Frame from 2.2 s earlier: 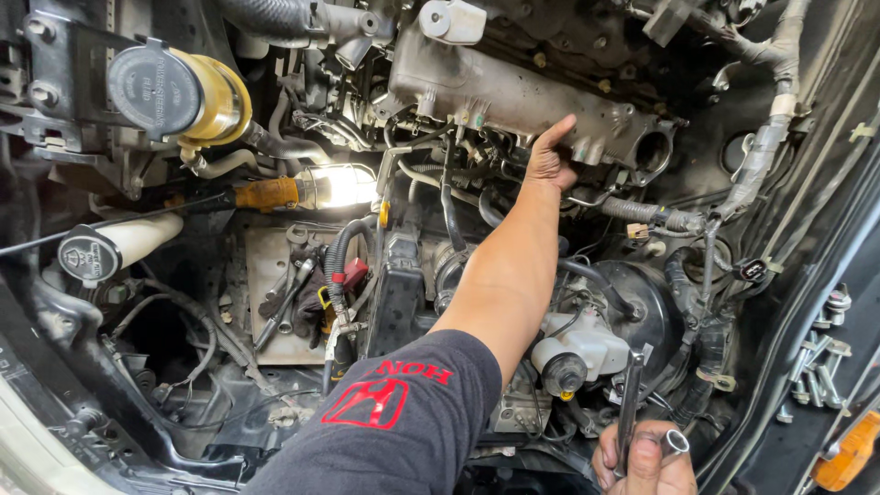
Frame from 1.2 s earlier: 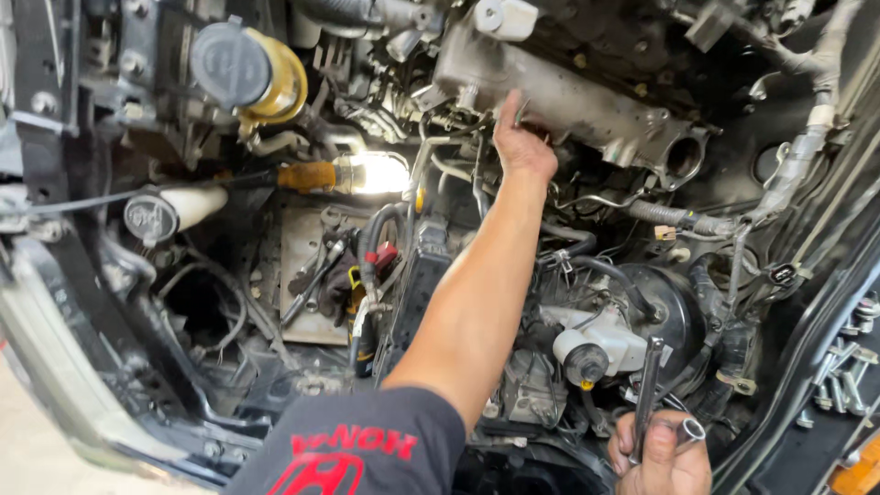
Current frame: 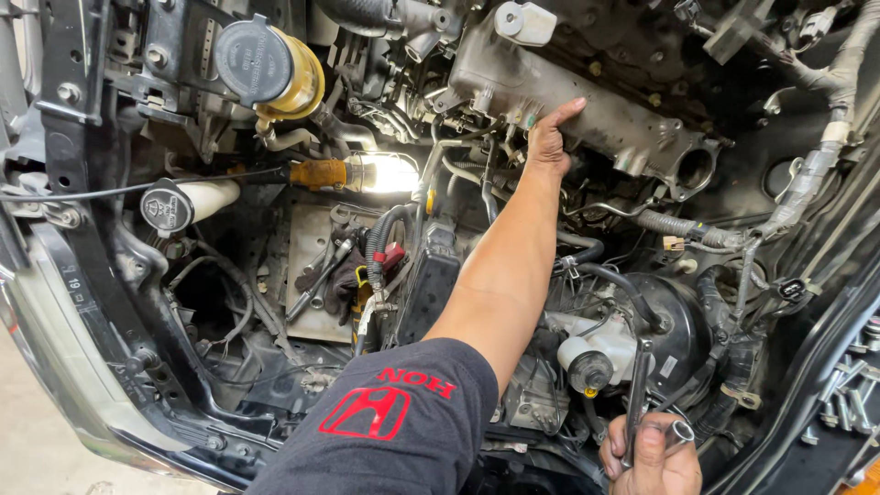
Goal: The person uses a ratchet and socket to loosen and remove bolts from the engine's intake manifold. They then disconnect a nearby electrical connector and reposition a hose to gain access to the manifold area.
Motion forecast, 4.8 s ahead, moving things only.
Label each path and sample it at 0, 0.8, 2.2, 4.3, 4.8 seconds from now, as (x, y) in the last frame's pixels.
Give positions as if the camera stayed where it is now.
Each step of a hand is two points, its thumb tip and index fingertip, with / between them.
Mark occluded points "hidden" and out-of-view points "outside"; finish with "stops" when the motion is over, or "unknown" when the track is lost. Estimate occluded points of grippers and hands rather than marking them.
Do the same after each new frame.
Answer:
chrome extension bar with deep socket: (638, 401) (637, 400) (638, 402) (495, 252) (437, 265)
left hand: (583, 94)/(586, 92) (584, 96)/(588, 95) (583, 96)/(584, 93) (383, 340)/(387, 321) (419, 387)/(420, 364)
right hand: (657, 428)/(645, 425) (657, 429)/(644, 424) (658, 431)/(645, 427) (517, 273)/(523, 271) unknown

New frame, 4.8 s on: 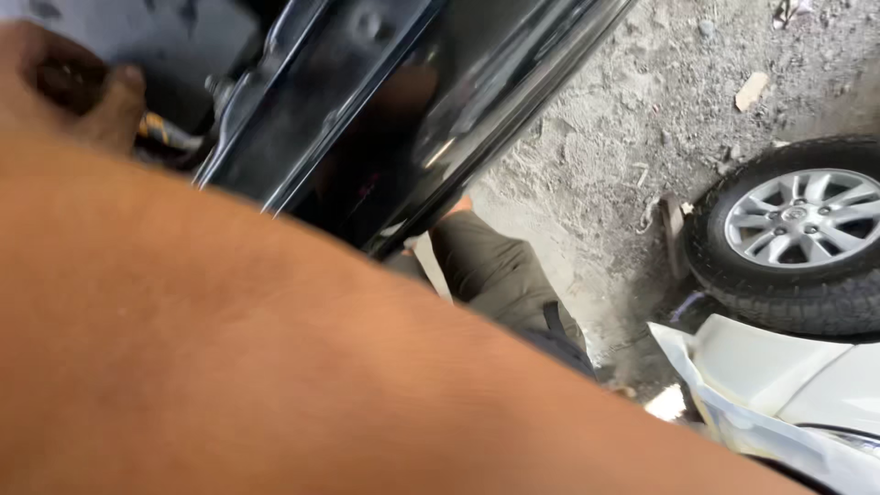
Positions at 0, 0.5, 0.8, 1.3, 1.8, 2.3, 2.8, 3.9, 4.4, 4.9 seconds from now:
chrome extension bar with deep socket: outside outside outside (56, 41) outside outside outside outside outside (237, 11)
left hand: (160, 42)/(128, 22) (165, 119)/(114, 92) (170, 222)/(135, 172) (77, 239)/(70, 250) (19, 343)/outside (13, 333)/outside (16, 341)/outside (34, 340)/outside (45, 355)/outside (68, 351)/(19, 330)

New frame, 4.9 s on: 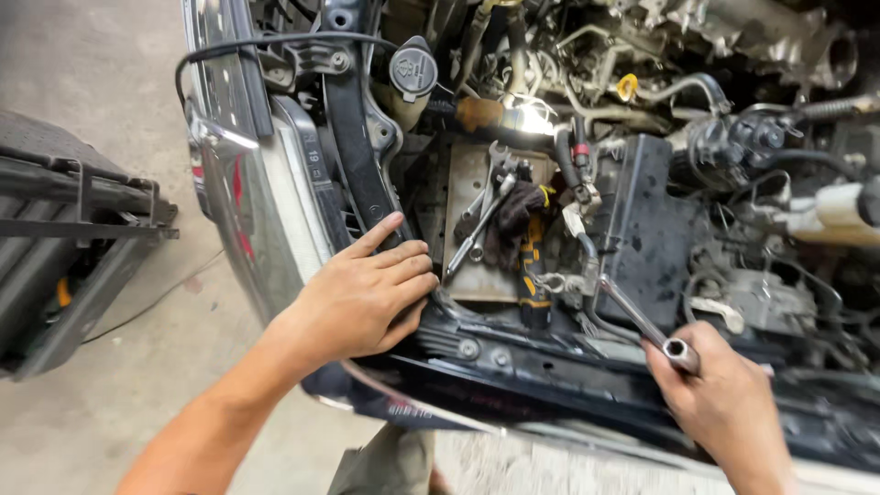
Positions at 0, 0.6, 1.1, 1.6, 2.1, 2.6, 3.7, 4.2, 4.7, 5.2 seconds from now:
chrome extension bar with deep socket: (649, 327) (582, 305) (576, 259) (693, 293) (705, 381) (698, 394) (724, 366) (588, 242) (552, 287) (383, 279)
left hand: (421, 306)/(431, 277) (437, 293)/(434, 273) (514, 258)/(516, 242) (674, 251)/(655, 271) (690, 394)/(615, 349) (697, 422)/(615, 374) (709, 404)/(652, 390) (613, 255)/(613, 277) (524, 266)/(502, 264) (377, 294)/(349, 280)
right hand: (647, 349)/(675, 350) (575, 321)/(606, 343) (563, 287)/(590, 306) (732, 303)/(683, 288) (735, 423)/(739, 364) (744, 408)/(730, 359) (714, 356)/(720, 318) (618, 325)/(597, 327) (595, 315)/(603, 306) (421, 278)/(445, 263)

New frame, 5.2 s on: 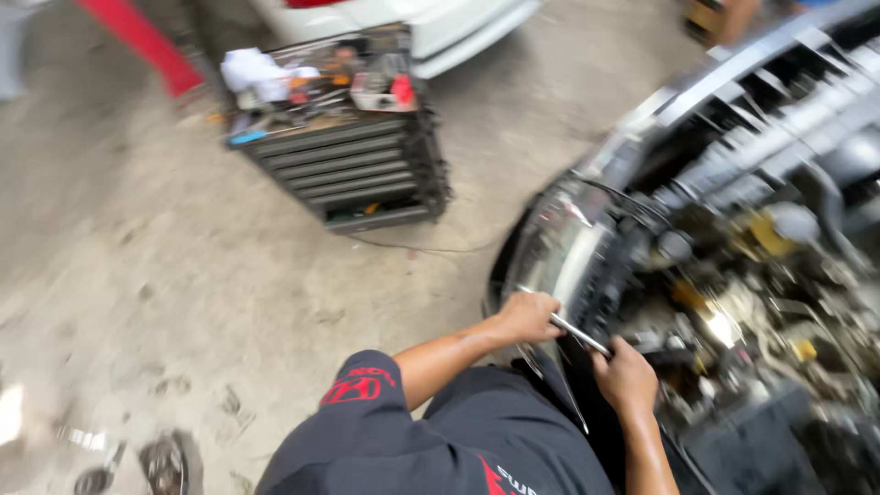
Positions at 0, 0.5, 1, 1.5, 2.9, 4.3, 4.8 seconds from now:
chrome extension bar with deep socket: (572, 331) (566, 333) (549, 343) (552, 344) (569, 326) (563, 336) (587, 347)
left hand: (563, 335)/(554, 318) (553, 341)/(547, 321) (537, 355)/(532, 336) (542, 353)/(533, 338) (563, 318)/(559, 311) (556, 336)/(553, 321) (574, 343)/(570, 328)
right hand: (593, 347)/(611, 354) (585, 344)/(601, 349) (570, 354)/(584, 353) (569, 352)/(587, 355) (584, 345)/(601, 353) (585, 357)/(606, 364) (608, 353)/(624, 365)

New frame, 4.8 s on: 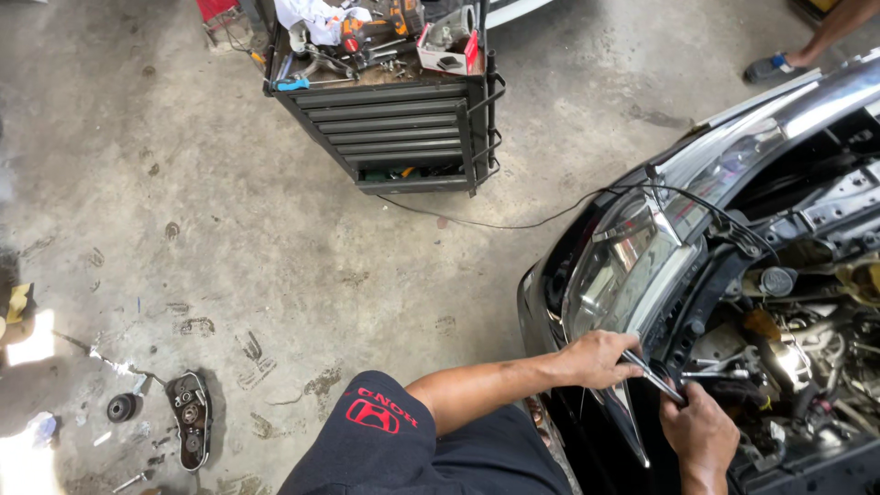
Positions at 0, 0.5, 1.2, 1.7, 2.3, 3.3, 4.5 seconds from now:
chrome extension bar with deep socket: (650, 375) (695, 381) outside outside outside (865, 476) (876, 480)
left hand: (642, 374)/(637, 355) (706, 351)/(692, 359) (797, 397)/(797, 393) outside (876, 459)/(861, 449) (866, 468)/(847, 442) (836, 470)/(832, 457)
right hand: (669, 383)/(684, 398) (707, 415)/(708, 410) outside outside outside/(878, 462) (863, 474)/(857, 468) outside/(876, 459)

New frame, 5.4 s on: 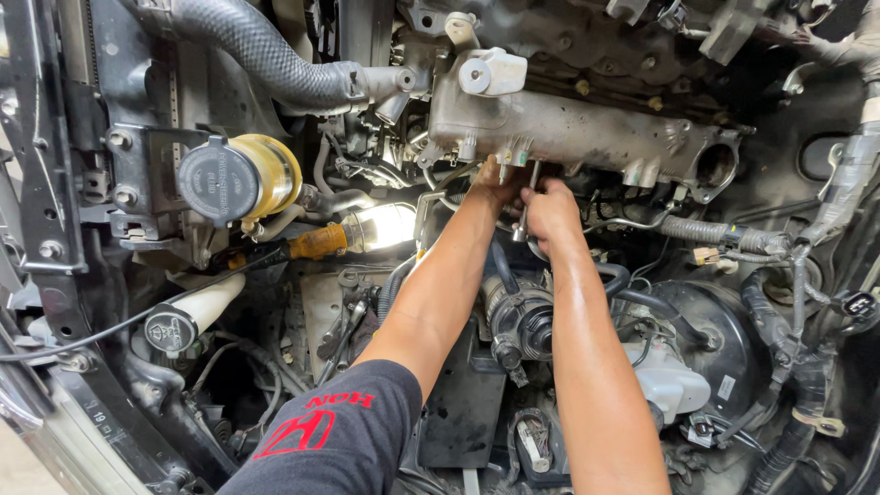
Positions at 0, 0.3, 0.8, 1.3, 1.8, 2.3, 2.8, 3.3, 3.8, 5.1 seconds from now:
left hand: (533, 187)/(526, 164) (539, 181)/(532, 160) (545, 171)/(535, 152) (546, 163)/(538, 157) (534, 183)/(535, 158) (547, 167)/(550, 154) (543, 166)/(549, 135) (544, 169)/(546, 145) (541, 178)/(539, 162) (537, 178)/(541, 159)
right hand: (523, 190)/(521, 188) (524, 191)/(522, 190) (525, 191)/(519, 194) (530, 178)/(519, 180) (525, 183)/(515, 192) (530, 219)/(522, 222) (523, 213)/(522, 213) (518, 213)/(514, 212) (522, 212)/(518, 212) (520, 204)/(520, 214)

